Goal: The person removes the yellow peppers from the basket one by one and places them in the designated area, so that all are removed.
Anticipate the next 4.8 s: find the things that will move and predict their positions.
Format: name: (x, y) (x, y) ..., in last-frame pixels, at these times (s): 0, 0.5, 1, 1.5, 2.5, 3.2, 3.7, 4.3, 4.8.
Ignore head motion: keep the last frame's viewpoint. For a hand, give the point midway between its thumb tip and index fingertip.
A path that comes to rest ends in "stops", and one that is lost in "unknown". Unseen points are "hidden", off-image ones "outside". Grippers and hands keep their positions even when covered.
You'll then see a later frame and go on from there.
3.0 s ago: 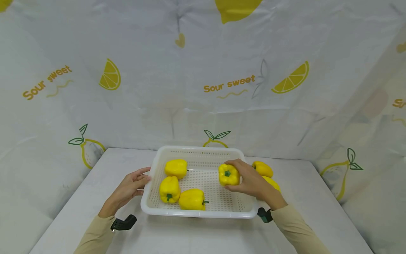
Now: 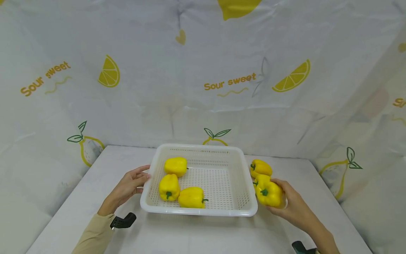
yellow bell pepper: (269, 194) (270, 201) (271, 207) stops
right hand: (273, 195) (273, 202) (272, 207) (272, 208) (271, 201) (261, 192) (246, 191) (230, 195) (220, 195)

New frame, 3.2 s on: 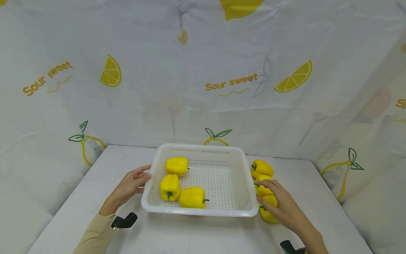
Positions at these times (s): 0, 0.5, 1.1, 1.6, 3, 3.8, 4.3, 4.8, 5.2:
yellow bell pepper: (192, 198) (192, 198) (192, 198) (192, 198) (192, 198) (193, 197) (199, 195) (206, 190) (205, 189)
right hand: (262, 193) (247, 191) (231, 196) (221, 195) (204, 196) (202, 196) (203, 194) (206, 189) (205, 186)

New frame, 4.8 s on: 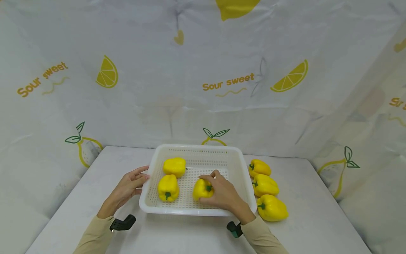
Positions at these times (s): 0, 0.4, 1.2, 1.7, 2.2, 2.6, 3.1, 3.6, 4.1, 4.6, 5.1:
yellow bell pepper: (204, 190) (203, 189) (204, 187) (204, 189) (202, 186) (203, 183) (210, 183) (221, 179) (233, 173) (244, 168) (254, 165)
right hand: (204, 189) (203, 186) (206, 188) (205, 191) (204, 187) (206, 184) (214, 184) (225, 180) (237, 174) (249, 169) (258, 165)

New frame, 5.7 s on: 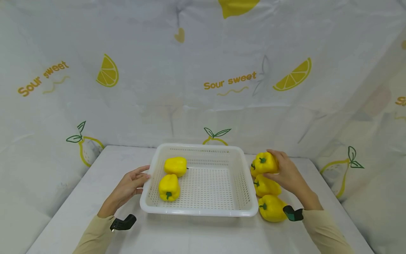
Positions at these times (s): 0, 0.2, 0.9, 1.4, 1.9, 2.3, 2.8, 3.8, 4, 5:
yellow bell pepper: (266, 163) (270, 163) (278, 163) (282, 164) (284, 165) (282, 167) (282, 170) stops
right hand: (272, 164) (274, 163) (284, 163) (288, 164) (291, 167) stops

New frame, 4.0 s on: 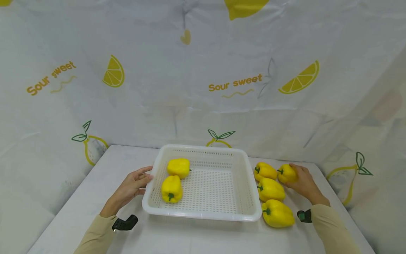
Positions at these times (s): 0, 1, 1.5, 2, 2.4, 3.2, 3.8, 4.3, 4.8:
right hand: (294, 175) (294, 173) (291, 169) (286, 164) (278, 160) (263, 157) (248, 155) (236, 156) (222, 161)

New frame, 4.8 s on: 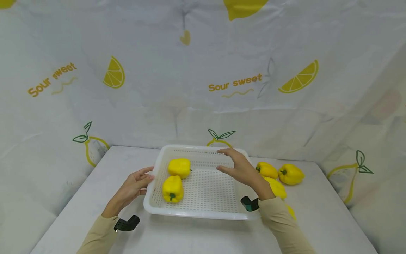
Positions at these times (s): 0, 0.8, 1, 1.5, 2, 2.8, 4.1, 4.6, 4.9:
yellow bell pepper: (173, 190) (173, 190) (173, 190) (173, 190) (173, 190) (172, 190) (184, 194) (186, 189) (187, 186)
right hand: (222, 161) (204, 174) (201, 177) (195, 182) (187, 185) (178, 192) (187, 196) (188, 192) (188, 188)

